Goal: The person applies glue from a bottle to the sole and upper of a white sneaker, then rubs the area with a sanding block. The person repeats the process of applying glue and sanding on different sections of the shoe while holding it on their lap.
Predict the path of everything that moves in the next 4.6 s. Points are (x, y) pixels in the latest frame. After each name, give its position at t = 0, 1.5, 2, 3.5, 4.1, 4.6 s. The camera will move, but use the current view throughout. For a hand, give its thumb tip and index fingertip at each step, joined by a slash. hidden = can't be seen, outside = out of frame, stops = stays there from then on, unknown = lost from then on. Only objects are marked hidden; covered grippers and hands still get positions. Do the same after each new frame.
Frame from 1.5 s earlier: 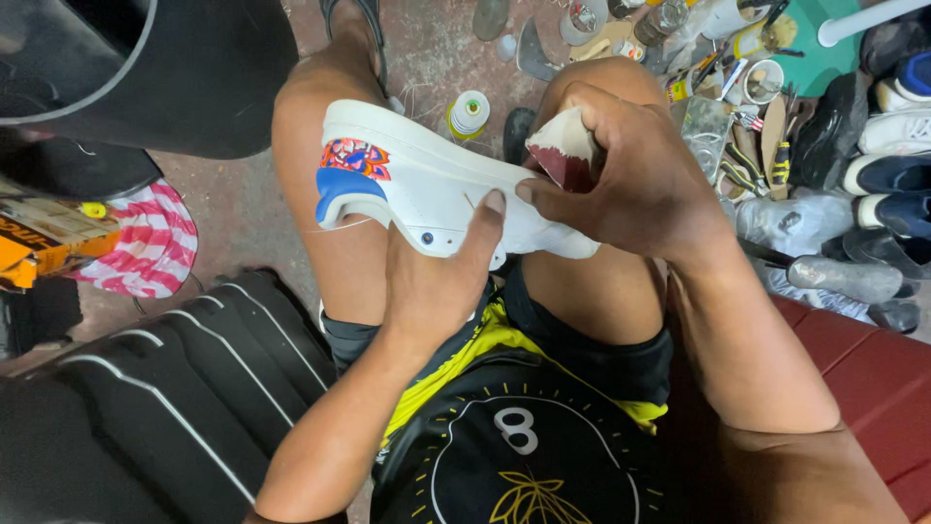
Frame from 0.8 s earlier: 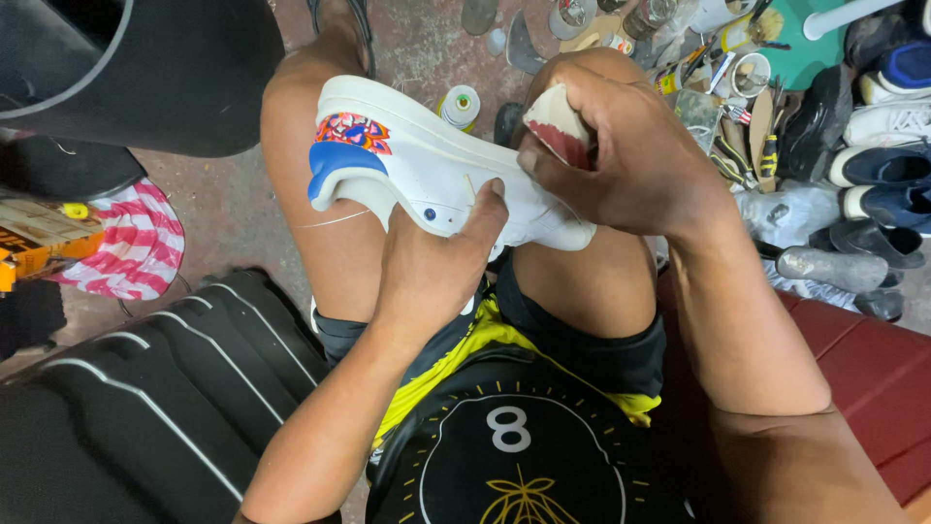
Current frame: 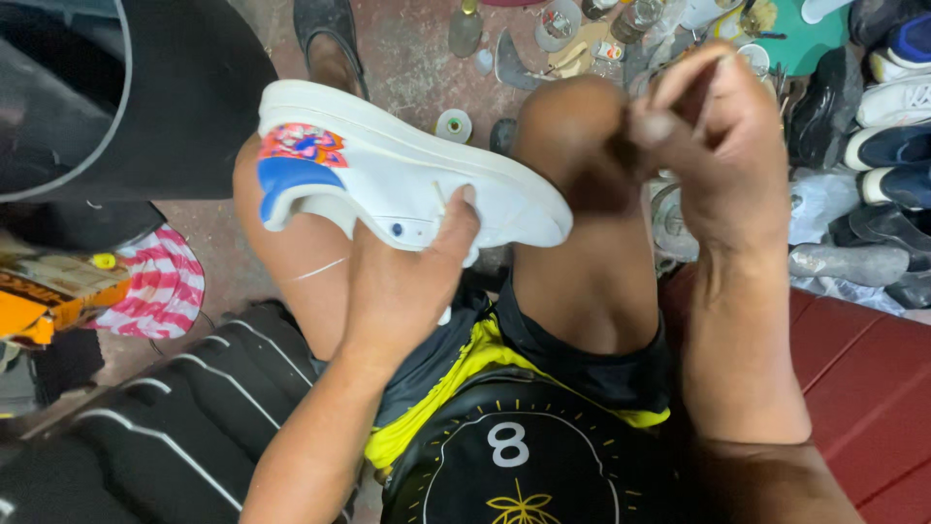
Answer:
white sneaker with blue and floral heel: (407, 175) (396, 18) (362, 14) (350, 138) stops
translucent glue bottle with long nozzle: (484, 61) (484, 116) (514, 110) (588, 183) (581, 181) (578, 179)
left hand: (466, 199)/(462, 193) (441, 22)/(430, 33) (411, 13)/(415, 25) (413, 143)/(415, 154) (416, 149)/(413, 149) (417, 150)/(414, 150)
right hand: (650, 116)/(666, 111) (485, 105)/(487, 86) (512, 95)/(513, 95) (560, 174)/(589, 147) (557, 167)/(572, 136) (556, 163)/(567, 132)

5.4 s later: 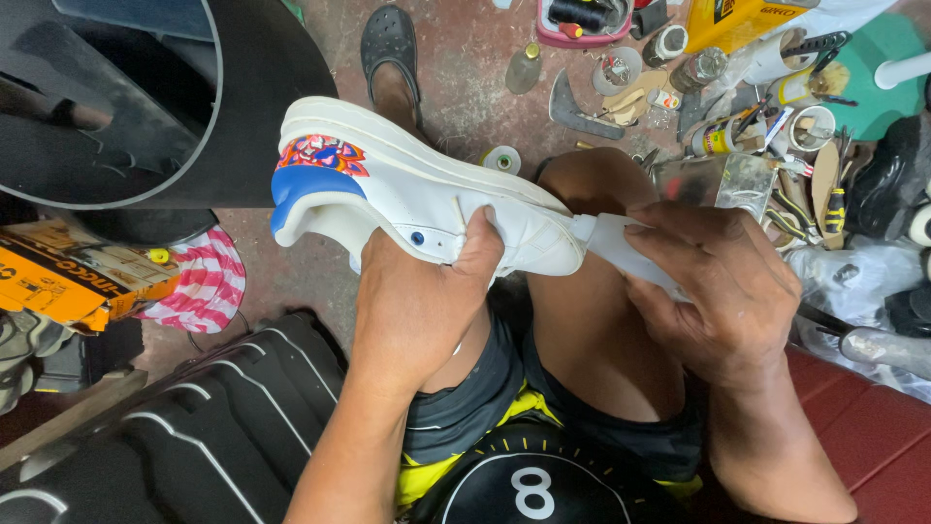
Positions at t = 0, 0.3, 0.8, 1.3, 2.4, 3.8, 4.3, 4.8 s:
white sneaker with blue and floral heel: (422, 196) (422, 197) (414, 207) (403, 212) (404, 212) (415, 221) (473, 244) (520, 263)
translucent glue bottle with long nozzle: (626, 247) (625, 248) (660, 204) (536, 179) (526, 188) (542, 162) (595, 149) (629, 145)
left hand: (489, 217)/(478, 213) (488, 220)/(477, 216) (476, 237)/(472, 222) (468, 253)/(465, 227) (461, 257)/(459, 232) (476, 283)/(478, 247) (496, 291)/(520, 234) (480, 283)/(519, 250)
right hand: (624, 247)/(641, 230) (623, 249)/(640, 231) (629, 229)/(669, 162) (503, 209)/(512, 177) (496, 220)/(493, 193) (538, 172)/(514, 166) (601, 149)/(563, 138) (657, 136)/(604, 126)

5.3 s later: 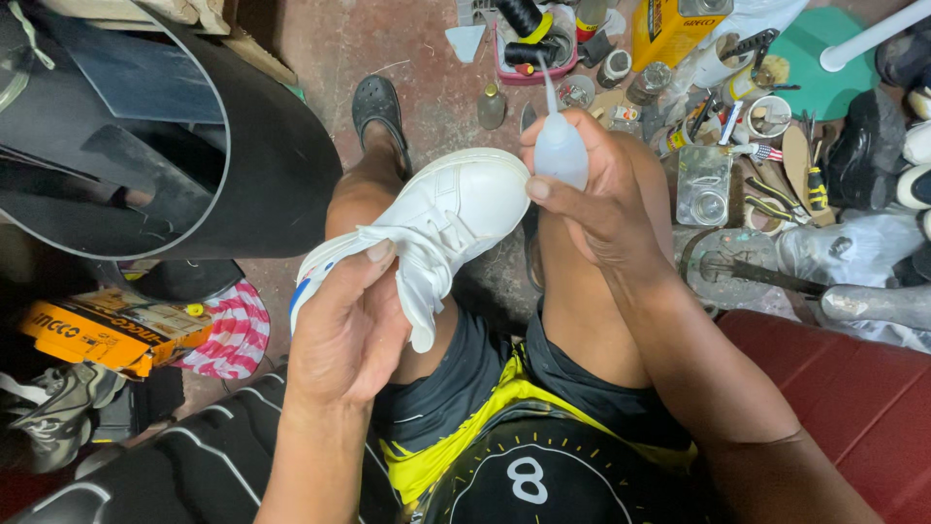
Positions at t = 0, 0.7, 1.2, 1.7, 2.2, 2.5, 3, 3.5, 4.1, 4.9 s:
white sneaker with blue and floral heel: (429, 226) (443, 230) (442, 232) (444, 220) (403, 200) (382, 204) (317, 212) (293, 267) (343, 306) (352, 309)
translucent glue bottle with long nozzle: (560, 150) (552, 150) (550, 154) (551, 155) (521, 168) (506, 169) (523, 163) (571, 155) (606, 160) (700, 101)
left hand: (380, 250)/(416, 221) (366, 243)/(414, 223) (367, 247)/(415, 225) (349, 236)/(421, 209) (290, 197)/(391, 167) (226, 178)/(374, 153) (143, 212)/(276, 162) (198, 284)/(287, 244) (284, 310)/(331, 302) (375, 336)/(363, 339)
right hand: (534, 187)/(535, 137) (526, 176)/(526, 138) (516, 183)/(524, 145) (518, 189)/(524, 146) (493, 196)/(494, 156) (484, 196)/(483, 154) (512, 181)/(505, 142) (579, 171)/(563, 155) (605, 159)/(586, 150) (686, 108)/(681, 88)

